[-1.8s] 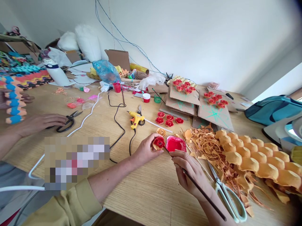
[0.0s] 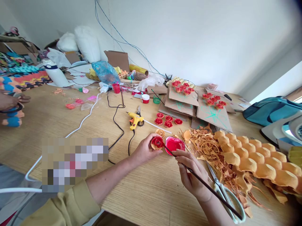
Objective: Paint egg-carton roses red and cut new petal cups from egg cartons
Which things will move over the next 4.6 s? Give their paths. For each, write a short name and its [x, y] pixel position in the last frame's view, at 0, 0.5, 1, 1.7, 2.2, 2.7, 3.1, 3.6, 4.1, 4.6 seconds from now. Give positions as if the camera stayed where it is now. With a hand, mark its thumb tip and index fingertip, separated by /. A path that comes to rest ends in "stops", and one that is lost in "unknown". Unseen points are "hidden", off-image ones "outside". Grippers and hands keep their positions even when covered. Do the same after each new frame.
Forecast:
long dark paintbrush: [201, 181] [204, 168] [195, 155] [209, 175] [206, 175] [202, 180] [205, 182] [204, 174] [195, 184] [193, 184]
right hand: [181, 164]/[175, 161] [183, 159]/[179, 157] [180, 155]/[176, 154] [185, 159]/[180, 157] [183, 161]/[178, 160] [181, 163]/[175, 161] [182, 164]/[177, 162] [181, 162]/[176, 160] [178, 166]/[172, 163] [176, 165]/[170, 162]

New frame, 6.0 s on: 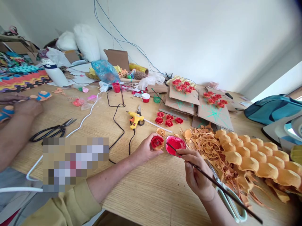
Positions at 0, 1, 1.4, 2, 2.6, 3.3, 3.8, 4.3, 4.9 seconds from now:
long dark paintbrush: [213, 181] [187, 186] [189, 184] [192, 185] [200, 181] [198, 152] [212, 171] [212, 176] [212, 166]
right hand: [186, 162]/[181, 160] [179, 170]/[170, 169] [179, 167]/[171, 166] [179, 167]/[170, 166] [180, 164]/[173, 162] [183, 153]/[179, 154] [186, 159]/[182, 156] [186, 161]/[181, 157] [188, 158]/[183, 155]

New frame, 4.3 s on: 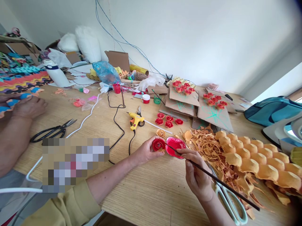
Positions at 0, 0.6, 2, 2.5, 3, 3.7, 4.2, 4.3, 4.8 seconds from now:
long dark paintbrush: [212, 177] [212, 168] [220, 172] [195, 184] [195, 186] [197, 183] [195, 184] [201, 184] [202, 177]
right hand: [186, 162]/[181, 159] [188, 159]/[184, 157] [190, 161]/[185, 159] [178, 167]/[170, 165] [179, 168]/[170, 167] [179, 167]/[172, 165] [178, 168]/[171, 167] [179, 169]/[172, 167] [180, 166]/[173, 165]

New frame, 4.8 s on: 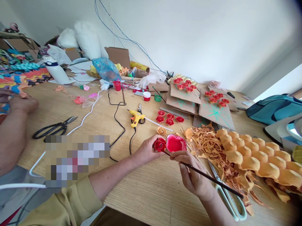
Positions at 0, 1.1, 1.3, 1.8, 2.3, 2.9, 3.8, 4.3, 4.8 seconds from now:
long dark paintbrush: [202, 174] [197, 151] [203, 151] [197, 183] [196, 181] [212, 169] [218, 170] [206, 183] [204, 182]
left hand: [165, 154]/[164, 142] [164, 150]/[162, 138] [164, 151]/[162, 139] [164, 151]/[163, 140] [163, 151]/[163, 139] [165, 149]/[161, 138] [168, 151]/[164, 139] stops
right hand: [180, 163]/[173, 161] [184, 153]/[179, 153] [188, 153]/[183, 153] [179, 165]/[172, 163] [178, 166]/[170, 163] [188, 157]/[182, 153] [191, 157]/[187, 156] [184, 165]/[178, 164] [183, 165]/[177, 164]

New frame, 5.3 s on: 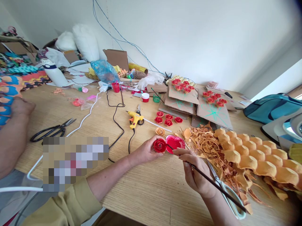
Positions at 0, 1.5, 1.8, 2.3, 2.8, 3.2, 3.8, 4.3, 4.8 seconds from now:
red-painted egg-carton rose: [159, 146] [158, 142] stops
long dark paintbrush: [205, 176] [198, 148] [217, 168] [208, 180] [204, 180] [204, 182] [205, 160] [213, 165] [202, 178]
left hand: [167, 155]/[165, 144] [166, 150]/[161, 140] [167, 152]/[163, 140] [166, 150]/[161, 139] [166, 148]/[161, 140] [166, 149]/[161, 139] [163, 148]/[162, 137] [165, 148]/[162, 139] [166, 147]/[162, 140]
right hand: [185, 163]/[179, 161] [184, 151]/[181, 151] [191, 157]/[187, 155] [183, 164]/[177, 163] [181, 165]/[175, 164] [180, 165]/[174, 164] [186, 155]/[181, 153] [189, 157]/[184, 154] [182, 164]/[175, 163]

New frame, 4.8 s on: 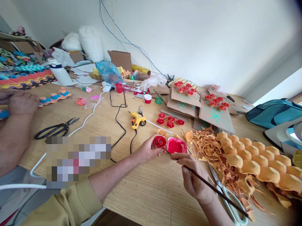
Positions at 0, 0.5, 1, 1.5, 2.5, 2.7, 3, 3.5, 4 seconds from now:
long dark paintbrush: [205, 181] [208, 182] [208, 180] [204, 187] [208, 172] [209, 167] [202, 182] [189, 188] [213, 176]
right hand: [184, 167]/[177, 165] [186, 167]/[178, 165] [186, 167]/[180, 164] [183, 171]/[176, 169] [188, 164]/[181, 161] [189, 161]/[182, 159] [184, 166]/[177, 165] [179, 174]/[170, 174] [190, 163]/[184, 161]

